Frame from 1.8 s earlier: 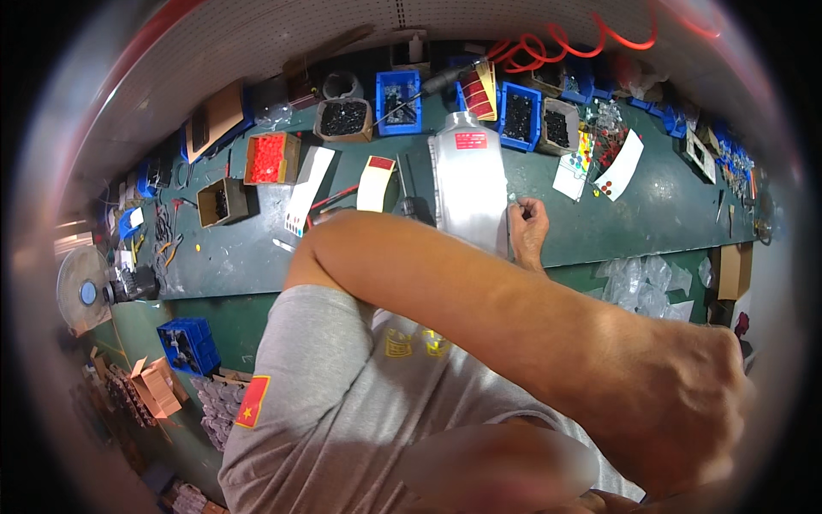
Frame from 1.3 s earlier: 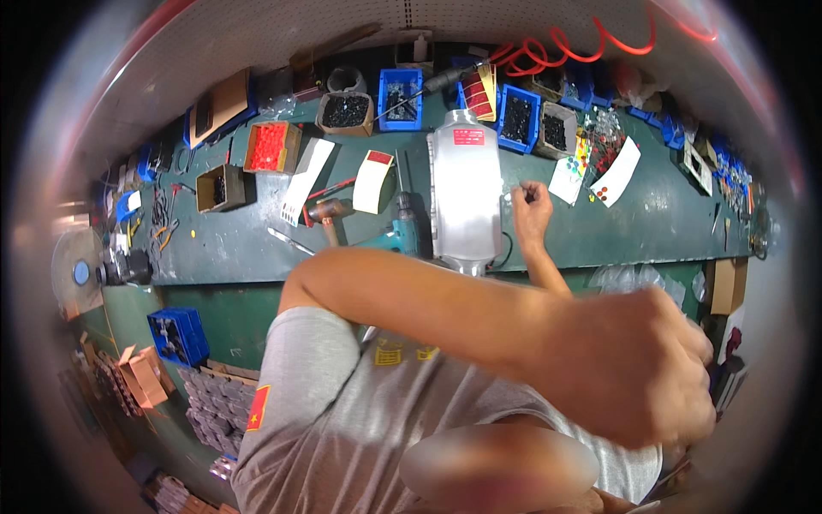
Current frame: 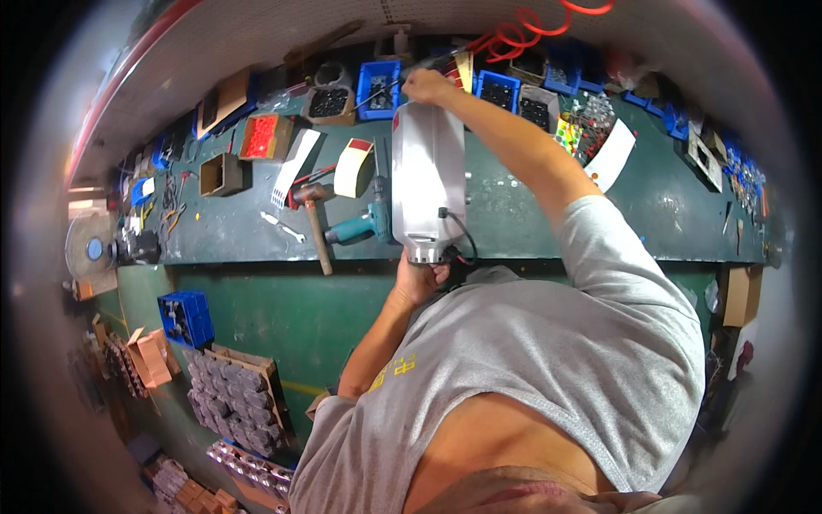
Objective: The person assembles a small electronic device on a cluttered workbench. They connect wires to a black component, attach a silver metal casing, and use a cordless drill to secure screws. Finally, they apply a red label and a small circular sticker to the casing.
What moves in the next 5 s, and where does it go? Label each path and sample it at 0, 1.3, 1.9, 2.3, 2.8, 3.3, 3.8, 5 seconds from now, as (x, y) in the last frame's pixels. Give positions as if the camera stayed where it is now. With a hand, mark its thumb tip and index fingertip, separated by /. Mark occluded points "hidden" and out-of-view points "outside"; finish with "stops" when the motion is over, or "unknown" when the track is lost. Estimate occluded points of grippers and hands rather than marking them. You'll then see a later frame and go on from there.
white sheet with round gold stickers: (611, 155) (608, 159) (434, 145) (389, 160) (364, 144) (361, 169) (363, 171) (340, 226)
small round gold sticker: hidden (582, 170) (461, 176) (448, 178) (430, 181) (412, 185) (417, 181) (439, 187)
left hand: (410, 242)/(437, 246) (363, 219)/(366, 218) (440, 171)/(442, 166) (410, 183)/(413, 177) (396, 187)/(393, 175) (406, 200)/(414, 182) (406, 207)/(416, 180) (349, 238)/(341, 212)
right hand: (403, 89)/(406, 90) (597, 177)/(601, 175) (476, 176)/(488, 159) (419, 196)/(429, 183) (418, 191)/(415, 189) (421, 192)/(424, 181) (423, 184)/(430, 174) (441, 187)/(454, 175)

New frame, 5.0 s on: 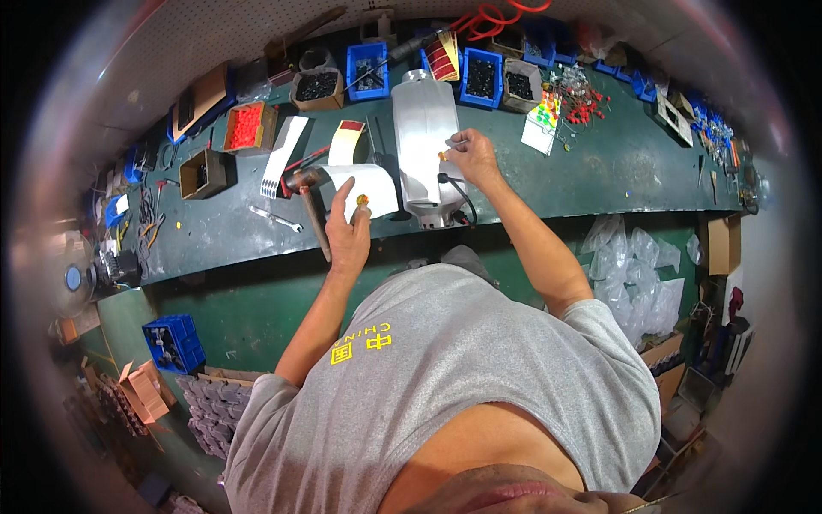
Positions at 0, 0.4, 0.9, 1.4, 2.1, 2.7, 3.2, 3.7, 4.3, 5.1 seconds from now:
white sheet with round gold stickers: (363, 188) (366, 189) (364, 187) (367, 184) (394, 156) (565, 143) (583, 148) stops
long white sheet with oval holographic stickers: (281, 155) (281, 155) (281, 155) (281, 155) (281, 155) (281, 155) (283, 150) (295, 167) (359, 125) (349, 112)
left hand: (363, 208)/(352, 181) (366, 208)/(356, 183) (364, 206)/(355, 182) (367, 205)/(359, 180) (397, 185)/(386, 154) (287, 189)/(279, 196) (275, 179)/(272, 182) (308, 181)/(299, 176) (380, 174)/(375, 161) (392, 163)/(383, 155)
right hand: (445, 155)/(455, 143) (446, 154)/(456, 143) (441, 156)/(455, 144) (442, 155)/(455, 141) (424, 155)/(427, 143) (566, 159)/(582, 150) (519, 174)/(518, 162) (462, 165)/(446, 161) (398, 148)/(396, 133) (407, 163)/(410, 146)

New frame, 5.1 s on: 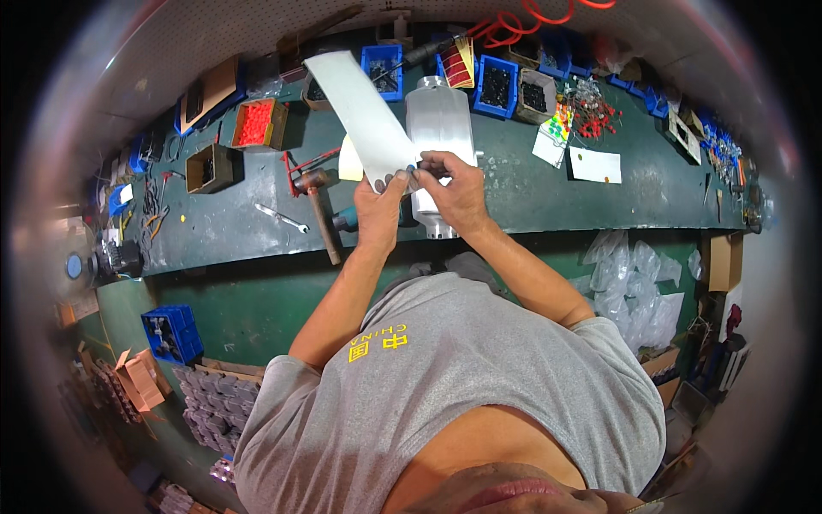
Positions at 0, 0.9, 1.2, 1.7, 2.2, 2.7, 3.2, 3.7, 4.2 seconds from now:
long white sheet with oval holographic stickers: (365, 120) (410, 125) (413, 124) (387, 142) (366, 159) stops
small oval holographic sticker: (411, 168) (420, 152) (428, 145) (456, 137) stops
left hand: (405, 173)/(396, 164) (414, 188)/(415, 156) (417, 189)/(418, 155) (390, 193)/(384, 158) (373, 204)/(365, 173) stops
right hand: (420, 174)/(424, 157) (428, 157)/(434, 138) (431, 155)/(436, 138) (459, 140)/(469, 127) stops

